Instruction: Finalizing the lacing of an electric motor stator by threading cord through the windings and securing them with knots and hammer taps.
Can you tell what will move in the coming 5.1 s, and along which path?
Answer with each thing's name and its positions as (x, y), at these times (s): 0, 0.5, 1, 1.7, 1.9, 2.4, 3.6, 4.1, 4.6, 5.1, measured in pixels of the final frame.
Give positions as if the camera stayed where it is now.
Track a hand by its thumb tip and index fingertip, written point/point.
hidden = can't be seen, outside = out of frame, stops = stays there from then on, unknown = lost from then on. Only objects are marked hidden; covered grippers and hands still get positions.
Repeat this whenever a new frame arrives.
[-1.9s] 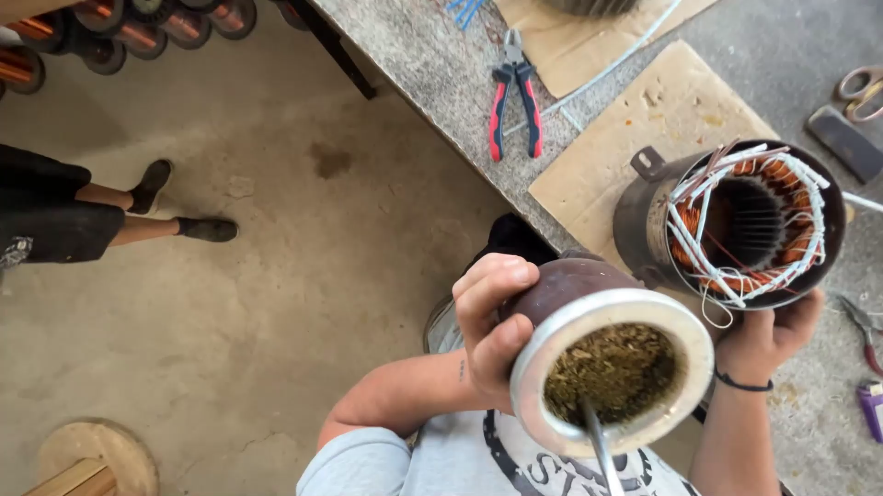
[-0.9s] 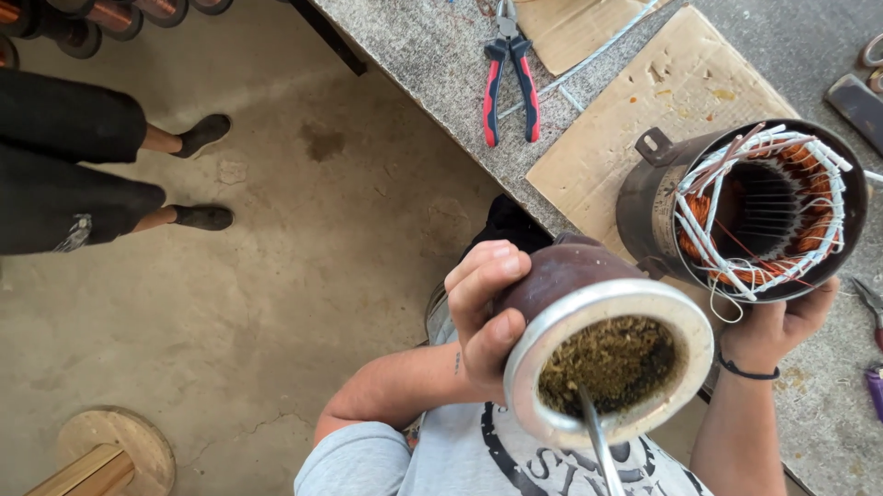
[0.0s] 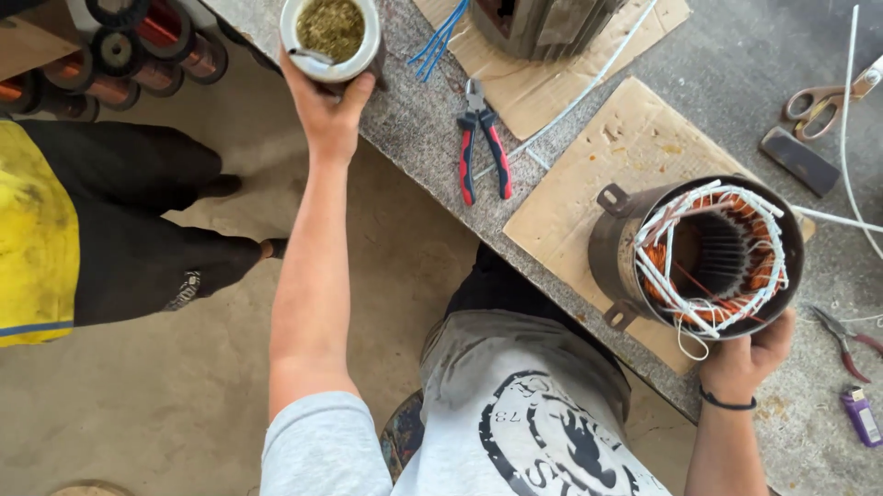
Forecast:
mate gourd with metal straw: (334, 34) (341, 35) (361, 30) stops
left hand: (369, 73)/(293, 24) (372, 69)/(311, 13) (451, 219)/(430, 192) (652, 283)/(659, 280) (664, 256)/(671, 250) (653, 260)/(650, 251) (648, 272)/(699, 246) (642, 257)/(688, 255) (652, 262)/(706, 236) (648, 353)/(666, 338)
right hand: (737, 306)/(749, 307) (741, 305)/(764, 292) (730, 323)/(752, 307) (722, 315)/(746, 299) (719, 314)/(740, 299) (721, 315)/(740, 300) (715, 314)/(736, 297) (724, 315)/(746, 298) (713, 315)/(733, 297) (713, 316)/(733, 298)

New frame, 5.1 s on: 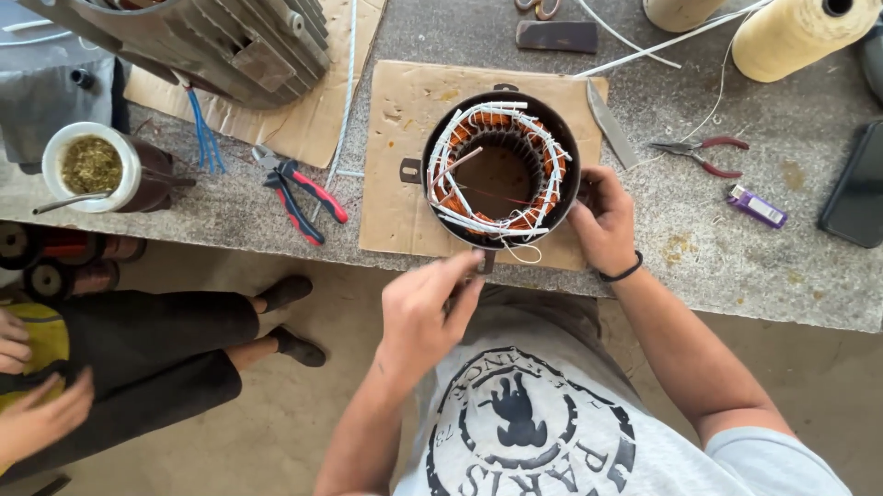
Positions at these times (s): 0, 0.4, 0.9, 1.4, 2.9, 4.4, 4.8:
white lacing cord with needle: (524, 252) (524, 252) (523, 246) (509, 242) (547, 249) (526, 229) (541, 239)
left hand: (482, 277)/(484, 257) (503, 228)/(500, 218) (502, 222)/(504, 217) (494, 221)/(498, 219) (492, 308)/(498, 295) (551, 269)/(535, 279) (544, 269)/(528, 281)
right hand: (567, 200)/(571, 175) (566, 201)/(572, 175) (566, 200)/(573, 175) (567, 200)/(572, 173) (553, 284)/(545, 261) (525, 229)/(542, 262) (538, 242)/(542, 269)

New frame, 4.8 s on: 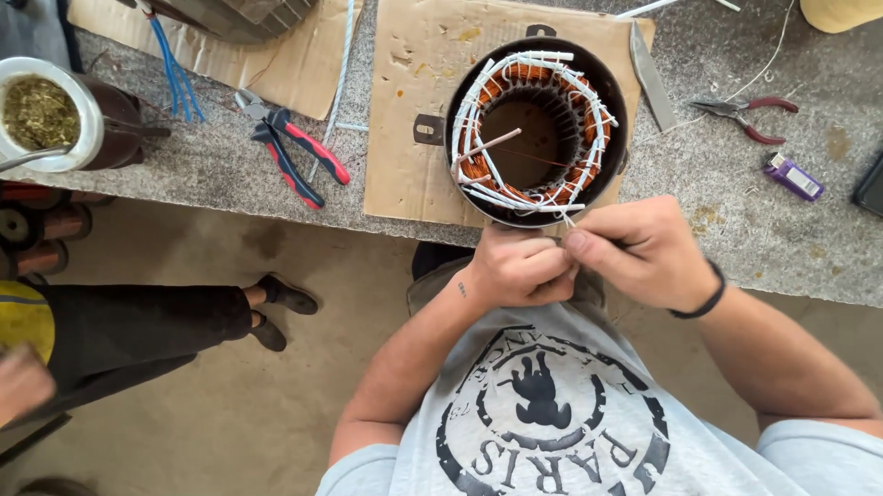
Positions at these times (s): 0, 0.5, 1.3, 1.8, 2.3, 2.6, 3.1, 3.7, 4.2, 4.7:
flat dark wedge tool: outside outside outside outside outside outside outside outside outside (584, 36)
white lacing cord with needle: (567, 220) (556, 215) hidden hidden hidden hidden hidden (597, 224) (587, 182) (576, 136)
left hand: (575, 260)/(554, 270) (585, 272)/(574, 269) (603, 175)/(600, 200) (585, 166)/(582, 189) (578, 162)/(596, 162) (578, 164)/(588, 166) (621, 241)/(631, 244) (560, 209)/(592, 185) (578, 192)/(549, 221) (567, 151)/(532, 187)
right hand: (571, 232)/(572, 261) (545, 199)/(545, 176) (555, 179)/(528, 21) (532, 149)/(525, 26) (533, 184)/(527, 13) (518, 151)/(520, 21) (567, 185)/(557, 184) (585, 223)/(585, 221) outside unknown

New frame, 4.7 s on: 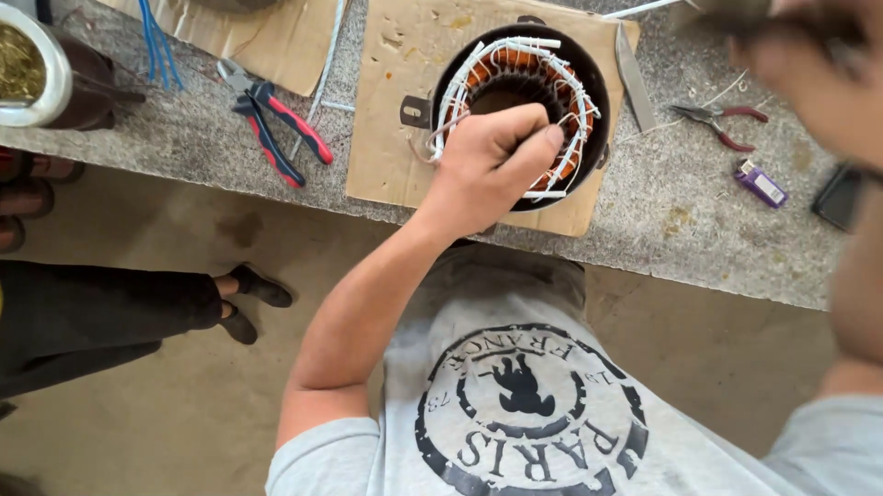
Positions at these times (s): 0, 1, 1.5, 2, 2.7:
flat dark wedge tool: (577, 30) (554, 211) (560, 193) (566, 196) hidden
white lacing cord with needle: (566, 118) (542, 135) (549, 140) (555, 146) hidden
left hand: (556, 133)/(520, 167) (538, 144)/(491, 171) (542, 151)/(504, 178) (541, 152)/(507, 181) (644, 184)/(633, 191)

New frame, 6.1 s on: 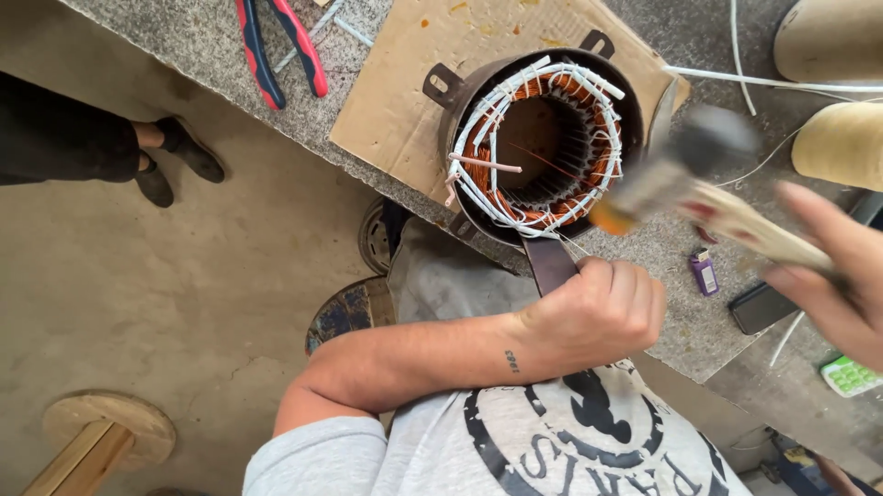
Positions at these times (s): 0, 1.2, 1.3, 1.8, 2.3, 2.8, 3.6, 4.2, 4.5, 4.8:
flat dark wedge tool: (550, 265) (553, 254) (556, 255) (565, 253) (570, 260) (568, 258) (584, 261) (566, 275) (561, 273) (547, 270)
soft-faced mallet: (724, 214) (721, 92) (623, 198) (668, 166) (633, 153) (645, 175) (676, 209) (738, 215) stops
white lacing cord with needle: (575, 248) (587, 243) (585, 245) (591, 243) (591, 246) (588, 245) (596, 244) (571, 237) (560, 234) (562, 235)
left hand: (631, 286)/(619, 310) (633, 286)/(622, 316) (640, 285)/(628, 315) (647, 283)/(631, 314) (648, 284)/(629, 316) (643, 284)/(631, 317) (659, 280)/(636, 313) (629, 294)/(615, 306) (624, 300)/(606, 296) (596, 312)/(574, 312)
right hand: (774, 272)/(784, 191) (757, 176)/(758, 84) (731, 208)/(710, 125) (733, 224)/(708, 148) (696, 230)/(666, 183) (706, 228)/(673, 152) (671, 245)/(695, 208) (550, 242)/(582, 242) (569, 237)/(578, 241) (579, 268)/(568, 261)

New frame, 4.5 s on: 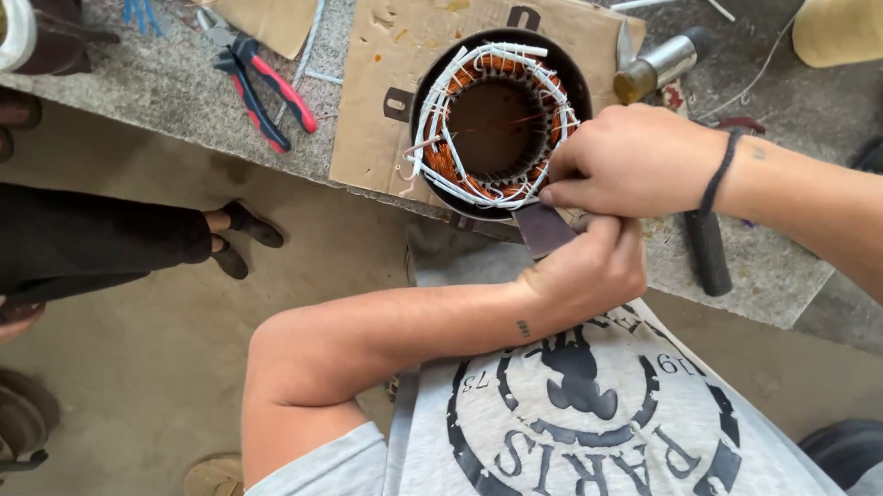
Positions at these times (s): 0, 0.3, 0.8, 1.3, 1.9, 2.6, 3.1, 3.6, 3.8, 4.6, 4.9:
flat dark wedge tool: (542, 229) (534, 231) (534, 231) (552, 227) (541, 252) (388, 252) (331, 116) (355, 119) stops
white lacing cord with needle: (541, 196) (542, 196) (545, 196) (522, 174) (515, 187) (564, 191) (541, 215) (546, 227) (549, 223) (553, 264) (525, 213)
left hand: (623, 241)/(607, 244) (602, 262)/(584, 270) (608, 286)/(599, 235) (536, 234)/(546, 222) (530, 215)/(526, 225) (369, 269)/(369, 251) (330, 137)/(323, 113) (511, 223)/(531, 206) (526, 208)/(537, 199) (507, 201)/(517, 195) (517, 182)/(510, 181)
right hand: (546, 194)/(563, 199) (563, 221)/(558, 219) (570, 200)/(577, 204) (518, 133)/(510, 155) (530, 173)/(537, 195) (654, 182)/(630, 202) (590, 276)/(568, 283) (581, 294)/(562, 295) (586, 296)/(567, 294) (524, 202)/(527, 192) (537, 219)/(536, 218)

